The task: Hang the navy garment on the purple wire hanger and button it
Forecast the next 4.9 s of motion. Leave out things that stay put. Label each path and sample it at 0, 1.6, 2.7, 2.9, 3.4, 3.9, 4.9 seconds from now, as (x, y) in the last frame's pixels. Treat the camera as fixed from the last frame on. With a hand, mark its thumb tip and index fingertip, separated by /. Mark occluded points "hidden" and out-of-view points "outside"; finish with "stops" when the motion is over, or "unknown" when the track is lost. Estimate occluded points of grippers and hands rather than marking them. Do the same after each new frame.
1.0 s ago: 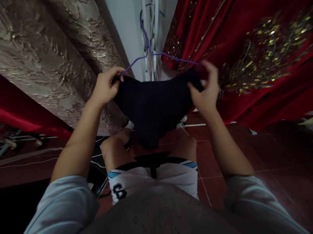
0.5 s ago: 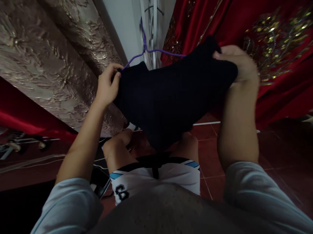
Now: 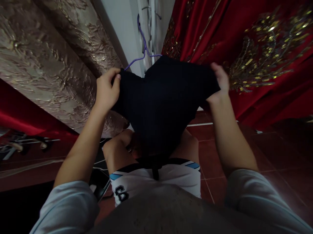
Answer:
navy garment: (164, 104) (144, 100) (156, 104) (155, 103) (156, 100) (157, 102) (164, 95)
purple wire hanger: (147, 55) (164, 42) (156, 56) stops
left hand: (125, 74)/(123, 75) (123, 115)/(127, 112) (135, 127)/(135, 126) (140, 131)/(128, 126) (154, 133)/(154, 133) (155, 92)/(155, 84) (107, 99)/(113, 98)
right hand: (206, 62)/(189, 71) (175, 82)/(192, 56) (161, 117)/(174, 105) (156, 129)/(151, 131) (156, 119)/(154, 126) (163, 77)/(159, 91) (155, 123)/(154, 129)

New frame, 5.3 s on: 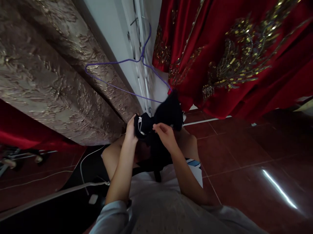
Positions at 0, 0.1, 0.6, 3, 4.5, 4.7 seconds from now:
navy garment: (161, 124) (154, 134) (149, 131) (159, 104) (144, 101) (153, 111)
purple wire hanger: (139, 65) (139, 65) (139, 65) (147, 60) (128, 40) (137, 55)
left hand: (139, 114)/(141, 116) (141, 113)/(141, 115) (141, 138)/(138, 136) (124, 88)/(122, 79) (110, 101)/(110, 93) (127, 116)/(128, 115)
right hand: (152, 126)/(152, 131) (146, 135)/(147, 126) (149, 105)/(148, 107) (209, 65)/(197, 76) (189, 39)/(182, 53) (203, 50)/(195, 69)

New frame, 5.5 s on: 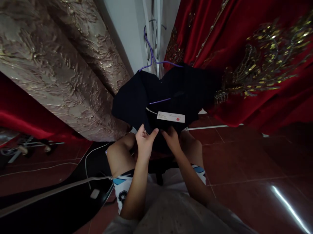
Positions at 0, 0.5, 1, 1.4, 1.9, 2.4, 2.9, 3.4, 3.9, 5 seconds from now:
navy garment: (159, 104) (163, 102) (160, 102) (156, 101) (163, 100) (168, 99) (160, 135) (161, 132) (164, 128) (148, 121)
purple wire hanger: (154, 62) (154, 62) (154, 62) (154, 62) (154, 62) (154, 62) (154, 62) (154, 62) (154, 62) (152, 69)
left hand: (159, 128)/(153, 127) (164, 138)/(165, 138) (163, 142)/(161, 141) (166, 134)/(166, 133) (156, 87)/(154, 87) (126, 111)/(128, 111) (154, 119)/(155, 120) (163, 128)/(163, 131) (142, 133)/(138, 135) (126, 84)/(125, 77)
right hand: (161, 131)/(164, 130) (170, 139)/(173, 149) (164, 136)/(162, 142) (172, 71)/(164, 88) (164, 101)/(163, 109) (159, 125)/(158, 131) (157, 132)/(163, 121) (163, 97)/(158, 92) (172, 94)/(172, 97) (173, 103)/(173, 100)

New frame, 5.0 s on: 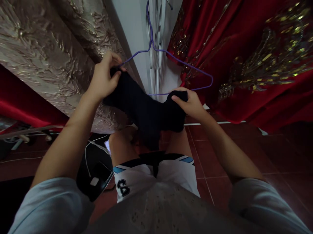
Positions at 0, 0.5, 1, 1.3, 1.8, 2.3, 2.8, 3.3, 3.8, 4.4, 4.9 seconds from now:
navy garment: (147, 114) (164, 99) (163, 103) (169, 91) (149, 141) (150, 101) (156, 105) (158, 101) (161, 94) (163, 99) (158, 91)
purple wire hanger: (153, 55) (152, 46) (152, 50) (144, 33) (136, 102) (176, 49) (165, 45) (165, 49) stops
left hand: (124, 72)/(123, 64) (124, 65)/(122, 62) (123, 71)/(119, 76) (132, 56)/(126, 60) (150, 95)/(146, 95) (123, 97)/(133, 101) (134, 112)/(128, 106) (137, 127)/(127, 120) (159, 129)/(159, 131) (159, 92)/(158, 81) (112, 73)/(115, 74)
right hand: (174, 95)/(174, 93) (203, 73)/(203, 75) unknown

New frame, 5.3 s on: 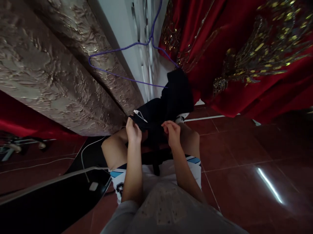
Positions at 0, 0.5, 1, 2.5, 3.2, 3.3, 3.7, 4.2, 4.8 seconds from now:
navy garment: (161, 110) (156, 137) (147, 119) (161, 95) (131, 140) (130, 137) (148, 104) (151, 95) (153, 99)
purple wire hanger: (147, 52) (147, 52) (147, 52) (154, 38) (113, 94) (112, 100) (125, 46) (125, 13) (138, 43)
left hand: (133, 114)/(134, 117) (154, 126)/(156, 123) (119, 117)/(118, 118) (120, 60)/(121, 61) (128, 105)/(133, 84) (122, 114)/(133, 86) (117, 59)/(81, 19) (143, 107)/(146, 94) (152, 120)/(139, 106)
right hand: (155, 121)/(156, 125) (157, 124)/(161, 127) (160, 83)/(162, 88) (226, 44)/(215, 47) (164, 105)/(157, 93) (164, 100)/(161, 80) (195, 43)/(185, 60) (211, 23)/(186, 46) (184, 113)/(186, 111)

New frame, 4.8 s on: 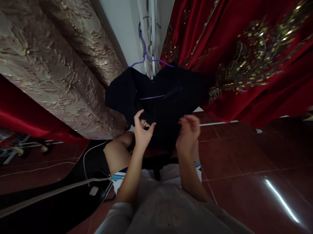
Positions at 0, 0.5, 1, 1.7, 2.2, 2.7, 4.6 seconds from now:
navy garment: (156, 104) (157, 99) (157, 98) (153, 99) (154, 103) (162, 93) (148, 113)
left hand: (155, 123)/(144, 111) (156, 129)/(152, 121) (158, 131)/(155, 122) (159, 125)/(157, 116) (154, 79)/(151, 80) unknown
right hand: (184, 117)/(186, 115) (159, 127)/(160, 125) (160, 129)/(161, 128) (159, 76)/(156, 89) (155, 81)/(156, 92) (147, 115)/(147, 122) (169, 91)/(177, 97)

